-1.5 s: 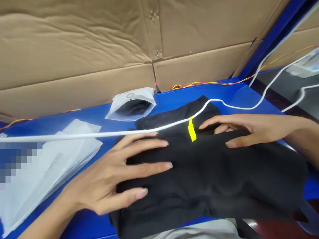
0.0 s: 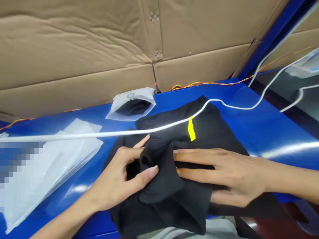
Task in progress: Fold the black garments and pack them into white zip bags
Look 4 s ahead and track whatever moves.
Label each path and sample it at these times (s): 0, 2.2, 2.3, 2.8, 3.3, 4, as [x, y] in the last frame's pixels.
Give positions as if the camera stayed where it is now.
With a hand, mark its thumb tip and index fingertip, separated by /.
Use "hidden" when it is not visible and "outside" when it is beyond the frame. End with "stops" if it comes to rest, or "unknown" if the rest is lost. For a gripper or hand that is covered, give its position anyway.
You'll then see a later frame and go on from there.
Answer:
black garment with white logo: [175, 183] [175, 165] [174, 163] [181, 165] [191, 152] [188, 149]
left hand: [161, 171]/[160, 165] [147, 147]/[150, 125] [146, 148]/[148, 121] [160, 197]/[175, 167] [163, 200]/[177, 163] [167, 180]/[177, 160]
right hand: [204, 199]/[173, 174] [204, 168]/[176, 154] [202, 183]/[176, 154] [198, 145]/[198, 132] [201, 134]/[207, 133] [206, 154]/[187, 149]

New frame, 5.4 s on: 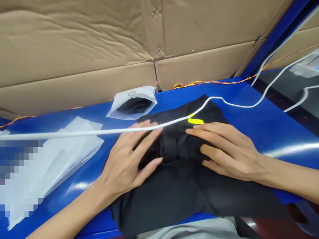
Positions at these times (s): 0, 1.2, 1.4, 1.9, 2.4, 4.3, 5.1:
black garment with white logo: [178, 145] [183, 142] [183, 142] [183, 142] [184, 145] [196, 181] [190, 186]
white zip bag: [52, 164] [56, 151] [68, 147] [88, 140] [130, 140] [143, 135] [166, 128]
left hand: [156, 154]/[161, 129] [110, 133]/[107, 125] [109, 135]/[110, 119] [122, 127]/[122, 121] [151, 172]/[166, 169] [123, 156]/[145, 132] [148, 147]/[156, 134]
right hand: [202, 152]/[196, 155] [207, 145]/[201, 150] [207, 146]/[201, 150] [206, 148]/[201, 150] [207, 148]/[202, 152] [228, 178]/[223, 176] [207, 172]/[191, 167]

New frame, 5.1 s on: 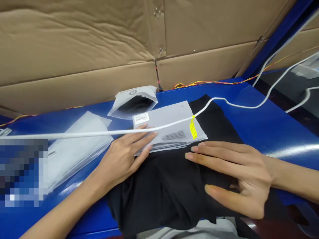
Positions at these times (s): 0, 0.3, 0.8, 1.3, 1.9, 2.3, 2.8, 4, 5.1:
black garment with white logo: [192, 186] [187, 187] [179, 183] [181, 187] [178, 174] [181, 171] [180, 161] [179, 147] [176, 141]
white zip bag: [168, 127] [171, 129] [165, 127] [182, 131] [172, 125] [176, 133] [176, 130] [180, 136] [175, 135]
left hand: [149, 146]/[157, 134] [145, 145]/[157, 131] [143, 148]/[165, 135] [155, 157]/[181, 141] [140, 167]/[180, 140] [146, 158]/[176, 134] [151, 158]/[176, 140] [158, 158]/[154, 172] [148, 151]/[172, 141]
right hand: [209, 171]/[193, 167] [213, 186]/[203, 186] [201, 178]/[190, 172] [200, 182]/[197, 193] [204, 153]/[180, 151] [209, 144]/[190, 141] [198, 151]/[186, 154] [202, 160]/[193, 164] [196, 156]/[184, 150]

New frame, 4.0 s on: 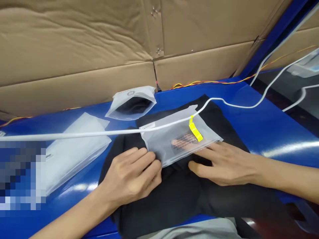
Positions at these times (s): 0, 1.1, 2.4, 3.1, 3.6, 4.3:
black garment with white logo: [178, 147] [175, 141] [153, 125] [133, 99] [128, 98] [125, 96]
white zip bag: [178, 137] [173, 135] [151, 123] [130, 90] [128, 90] [125, 90]
left hand: [157, 160]/[153, 173] [147, 152]/[171, 141] [126, 137]/[147, 128] [115, 108]/[120, 91] [121, 112]/[111, 86] outside/[152, 218]
right hand: [201, 160]/[192, 165] [195, 156]/[183, 151] [199, 178]/[190, 175] [191, 164]/[183, 163] [192, 165]/[183, 164] [218, 237]/[219, 201]

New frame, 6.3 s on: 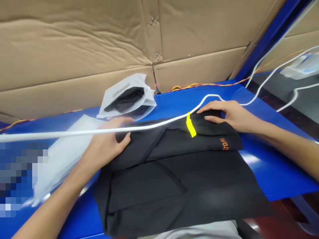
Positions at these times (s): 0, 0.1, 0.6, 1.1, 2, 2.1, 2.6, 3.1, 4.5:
black garment with orange logo: [174, 143] [174, 143] [175, 144] [175, 144] [182, 180] [182, 180] [182, 175] [180, 168] [177, 181]
left hand: [129, 131]/[134, 121] [129, 131]/[134, 122] [144, 158]/[149, 152] [141, 158]/[148, 152] [159, 210]/[155, 197] [161, 201]/[158, 184] [150, 149]/[145, 149] [147, 143]/[141, 148] [168, 234]/[172, 166]
right hand: [204, 119]/[197, 115] [203, 119]/[197, 116] [205, 133]/[193, 126] [202, 138]/[190, 120] [212, 178]/[219, 173] [206, 166]/[208, 159] [202, 144]/[201, 134] unknown

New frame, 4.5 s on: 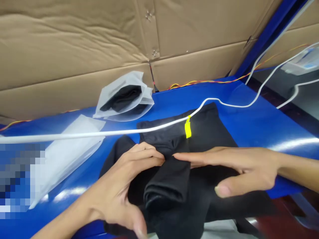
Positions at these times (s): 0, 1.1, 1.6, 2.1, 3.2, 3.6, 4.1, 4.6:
black garment with orange logo: [174, 183] [171, 168] [174, 170] [172, 173] [184, 151] [181, 159] [177, 167] [177, 155]
left hand: outside/[169, 167] [145, 154]/[148, 164] [144, 172]/[142, 171] unknown
right hand: [219, 200]/[175, 159] [204, 153]/[190, 144] [199, 153]/[182, 155] [205, 165]/[181, 157] [195, 143]/[191, 127] [201, 158]/[181, 149] [198, 193]/[194, 196] [192, 159]/[185, 163]

